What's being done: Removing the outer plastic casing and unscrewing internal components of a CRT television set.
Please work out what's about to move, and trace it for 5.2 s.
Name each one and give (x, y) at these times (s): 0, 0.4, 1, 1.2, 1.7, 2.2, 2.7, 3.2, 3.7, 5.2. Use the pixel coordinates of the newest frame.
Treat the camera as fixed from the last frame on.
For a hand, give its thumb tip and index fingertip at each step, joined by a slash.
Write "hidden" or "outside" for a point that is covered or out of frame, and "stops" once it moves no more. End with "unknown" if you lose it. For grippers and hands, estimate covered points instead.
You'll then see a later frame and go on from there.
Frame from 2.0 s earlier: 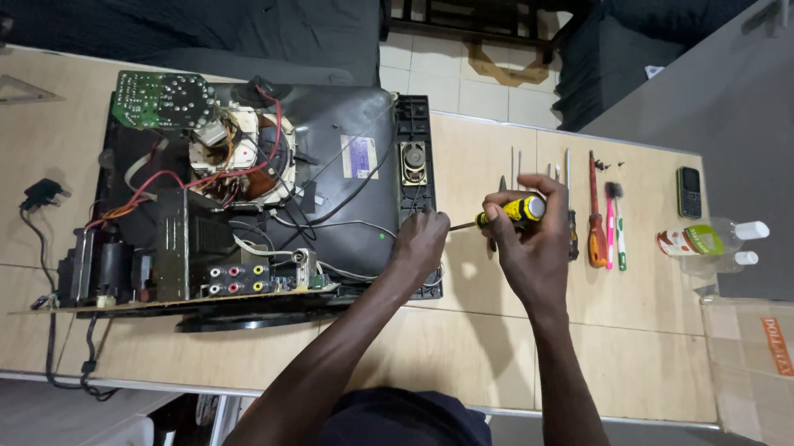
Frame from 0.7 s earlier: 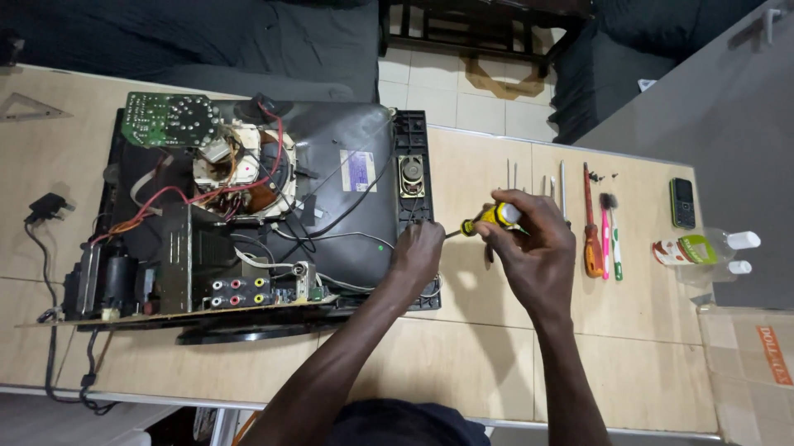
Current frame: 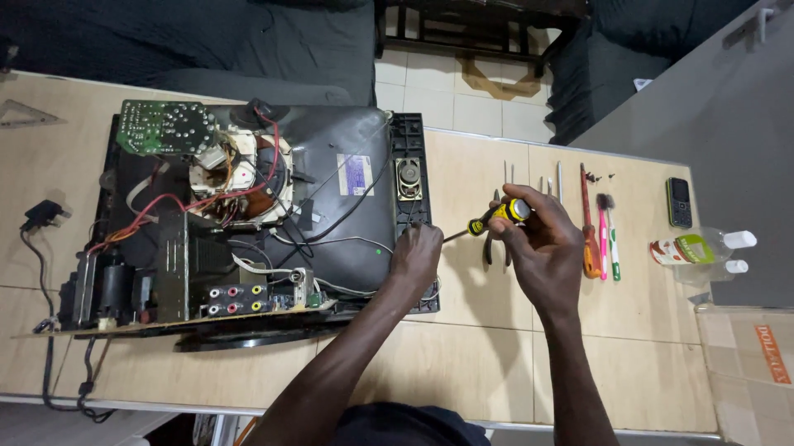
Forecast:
yellow and black screwdriver: (489, 221) (491, 222) (481, 225) (479, 222) (473, 223) (468, 223) (475, 221) (466, 225) (469, 228) (537, 228)
right hand: (495, 218)/(510, 185) (497, 220)/(513, 188) (481, 227)/(495, 187) (481, 223)/(496, 185) (473, 227)/(489, 189) (461, 224)/(472, 183) (476, 224)/(487, 189) (473, 233)/(467, 196) (460, 231)/(469, 206) (568, 221)/(591, 201)

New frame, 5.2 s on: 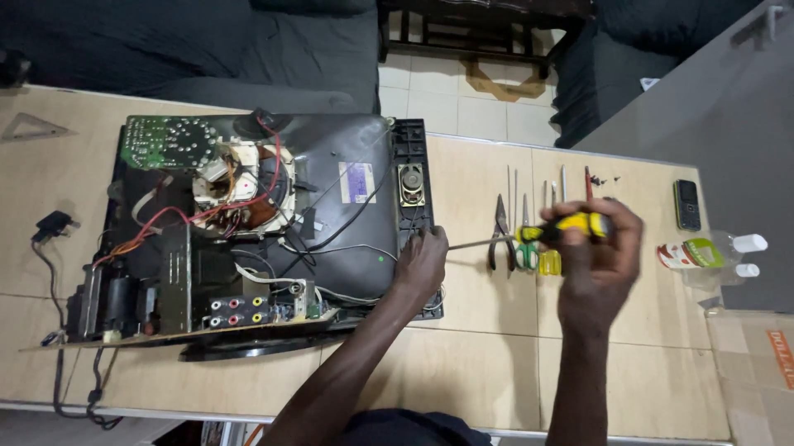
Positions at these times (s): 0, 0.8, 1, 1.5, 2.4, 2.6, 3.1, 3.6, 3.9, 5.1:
yellow and black screwdriver: (543, 233) (532, 347) (555, 359) (697, 413) (488, 350) (484, 305) stops
small brown circuit board with wire: hidden (437, 272) (437, 272) (437, 272) (437, 272) (437, 272) (432, 320) (426, 368) (397, 364) (574, 316)
left hand: (431, 255)/(435, 240) (489, 327)/(483, 318) (479, 347)/(475, 333) (387, 387)/(392, 368) (362, 379)/(368, 366) (336, 388)/(343, 374) (279, 395)/(291, 380) (188, 388)/(204, 391) (139, 390)/(166, 396) unknown
right hand: (574, 226)/(598, 205) (492, 340)/(488, 338) (529, 348)/(526, 350) (703, 365)/(712, 358) (474, 283)/(475, 274) (467, 279)/(472, 265) (455, 294)/(465, 297) (427, 354)/(440, 352) (428, 309)/(433, 302) (703, 297)/(709, 311)

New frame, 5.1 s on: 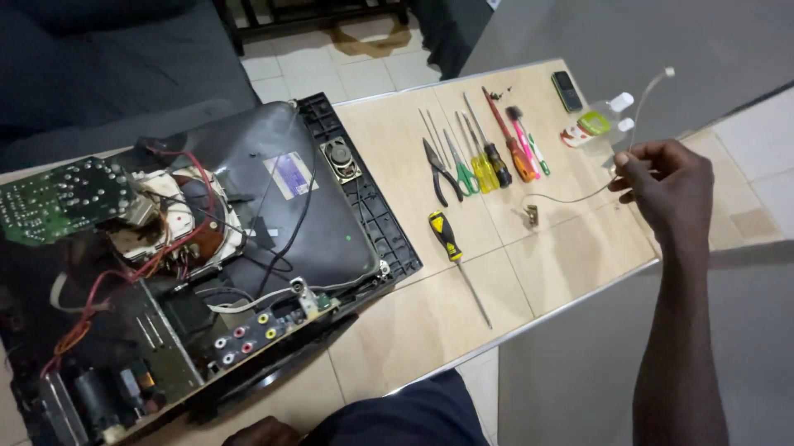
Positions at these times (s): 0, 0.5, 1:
small brown circuit board with wire: (532, 214) (497, 214) (474, 236)
right hand: (617, 156)/(625, 164) (589, 207)/(585, 214) (576, 233)/(573, 248)

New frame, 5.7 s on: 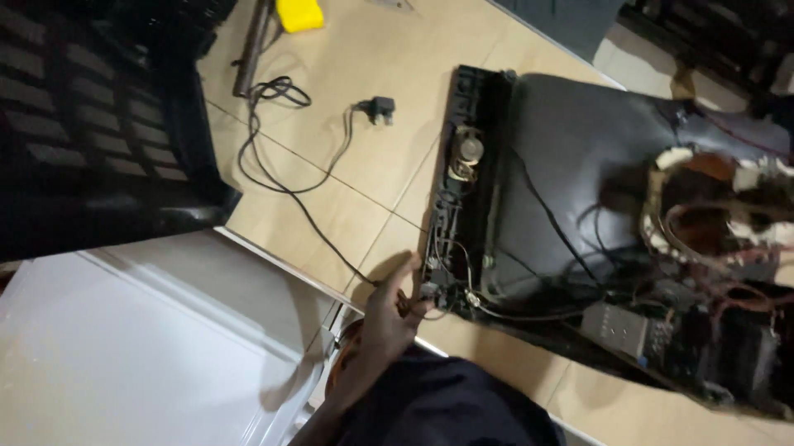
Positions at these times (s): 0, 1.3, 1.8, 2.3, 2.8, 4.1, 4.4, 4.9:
yellow and black screwdriver: hidden hidden hidden (590, 320) (498, 274) (488, 266) (494, 262) (483, 265)
opened CRT television: (620, 223) (611, 202) stops
left hand: (434, 300)/(423, 252) (449, 289)/(449, 275) (456, 293)/(448, 267) (441, 281)/(435, 259) (442, 276)/(424, 252) stops

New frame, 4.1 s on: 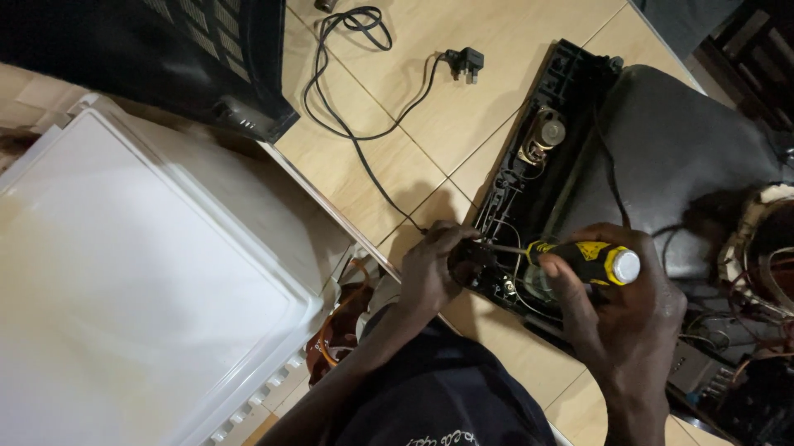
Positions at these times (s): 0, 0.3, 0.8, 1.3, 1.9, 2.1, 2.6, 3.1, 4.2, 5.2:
yellow and black screwdriver: (571, 258) (573, 255) (569, 255) (548, 279) (525, 249) (525, 245) (555, 237) (554, 258) (547, 238) (571, 250)
left hand: (481, 259)/(476, 233) (476, 257)/(478, 232) (480, 261)/(479, 233) (424, 254)/(469, 214) (521, 279)/(507, 230) (526, 268)/(543, 209) (488, 251)/(552, 224) (515, 265)/(528, 229) (507, 252)/(509, 219) (473, 248)/(477, 241)
right hand: (547, 258)/(584, 244) (550, 258)/(588, 242) (545, 262)/(576, 241) (560, 300)/(533, 293) (536, 267)/(529, 225) (573, 264)/(524, 216) (580, 256)/(555, 216) (549, 286)/(546, 230) (542, 253)/(563, 191) (596, 268)/(599, 225)

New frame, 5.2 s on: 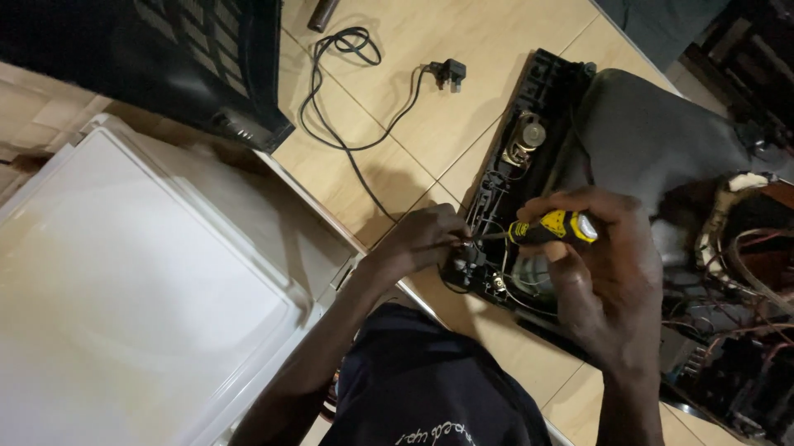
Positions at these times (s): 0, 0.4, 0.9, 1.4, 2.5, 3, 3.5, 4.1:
yellow and black screwdriver: (536, 230) (634, 264) (705, 418) outside outside outside outside (527, 291)
left hand: (464, 247)/(467, 241) (454, 244)/(462, 243) (466, 232)/(463, 224) (688, 442)/(657, 418) outside (458, 305)/(449, 318) (468, 271)/(464, 240) (447, 263)/(465, 246)
right hand: (557, 244)/(561, 207) (693, 298)/(718, 252) unknown

